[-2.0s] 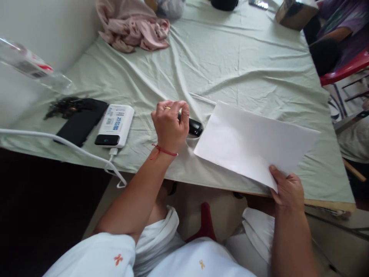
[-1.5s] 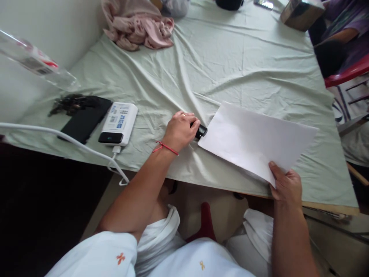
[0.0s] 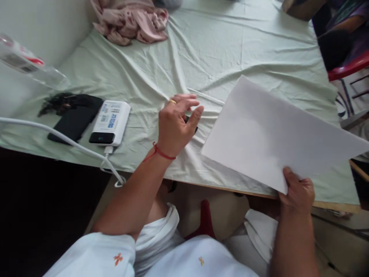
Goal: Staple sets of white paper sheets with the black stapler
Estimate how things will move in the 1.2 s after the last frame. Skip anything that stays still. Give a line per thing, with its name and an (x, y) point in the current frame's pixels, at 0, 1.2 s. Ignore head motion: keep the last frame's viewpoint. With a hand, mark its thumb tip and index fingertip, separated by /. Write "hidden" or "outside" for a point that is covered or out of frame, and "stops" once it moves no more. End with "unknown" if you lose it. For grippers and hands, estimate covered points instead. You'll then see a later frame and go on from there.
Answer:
left hand: (199, 108)/(199, 105) (238, 141)/(215, 147)
right hand: (282, 166)/(287, 166) (296, 164)/(299, 165)

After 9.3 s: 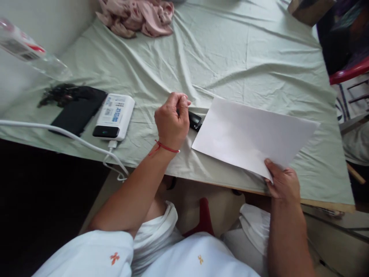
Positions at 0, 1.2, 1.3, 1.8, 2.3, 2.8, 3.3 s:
stack of white paper sheets: (253, 138) (258, 130) (258, 130) (267, 129) (272, 144) (273, 141) (276, 138)
left hand: (187, 94)/(189, 102) (195, 122)/(199, 115) (196, 124)/(199, 116) (192, 115)/(194, 110) (238, 131)/(222, 137) (238, 126)/(216, 137) (237, 128)/(217, 138)
right hand: (262, 158)/(269, 164) (263, 152)/(268, 155) (262, 152)/(268, 155) (271, 157)/(278, 156) (285, 163)/(290, 164) (291, 162)/(293, 163) (292, 161)/(295, 162)

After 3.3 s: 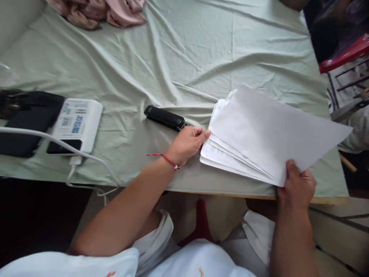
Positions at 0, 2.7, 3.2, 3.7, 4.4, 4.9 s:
stack of white paper sheets: (268, 137) (281, 135) (283, 160) (277, 140) (254, 135) (267, 130)
left hand: (224, 129)/(203, 142) (219, 157)/(216, 147) (220, 150)/(222, 142) (225, 146)/(223, 142) (222, 130)/(215, 139) (223, 125)/(220, 132)
right hand: (286, 159)/(290, 160) (280, 165)/(300, 161) unknown

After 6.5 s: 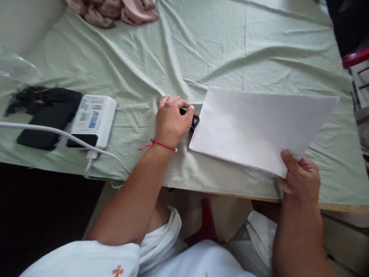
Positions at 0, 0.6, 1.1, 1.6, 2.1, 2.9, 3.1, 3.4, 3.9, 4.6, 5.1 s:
stack of white paper sheets: (258, 131) (262, 130) (262, 127) (263, 127) (263, 126) (275, 124) (288, 118) (280, 125) (285, 132) (304, 121) (286, 127)
black stapler: (182, 117) (182, 118) (184, 120) (184, 120) (184, 119) (172, 112) stops
left hand: (191, 108)/(192, 113) (193, 109)/(193, 112) (195, 112)/(195, 115) (202, 104)/(204, 103) (201, 111)/(202, 102) (191, 95)/(189, 88) (217, 105)/(212, 101) (238, 129)/(218, 134) (244, 128)/(214, 138) (245, 145)/(224, 143) (235, 119)/(223, 135)
right hand: (280, 149)/(284, 151) (280, 148)/(285, 150) (278, 147)/(286, 149) (278, 147)/(285, 148) (279, 146)/(286, 150) (291, 149)/(296, 150) (303, 151)/(308, 152) (302, 152)/(304, 151) (306, 152)/(308, 151) (319, 152)/(324, 154) (314, 151)/(318, 153)

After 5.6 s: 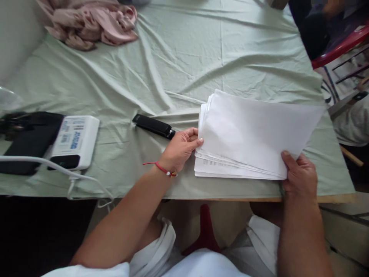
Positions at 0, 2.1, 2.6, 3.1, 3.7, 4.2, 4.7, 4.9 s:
stack of white paper sheets: (257, 135) (275, 150) (273, 141) (271, 140) (249, 122) (270, 151) (271, 142) (258, 129)
left hand: (215, 142)/(205, 139) (207, 152)/(207, 143) (212, 146)/(208, 140) unknown

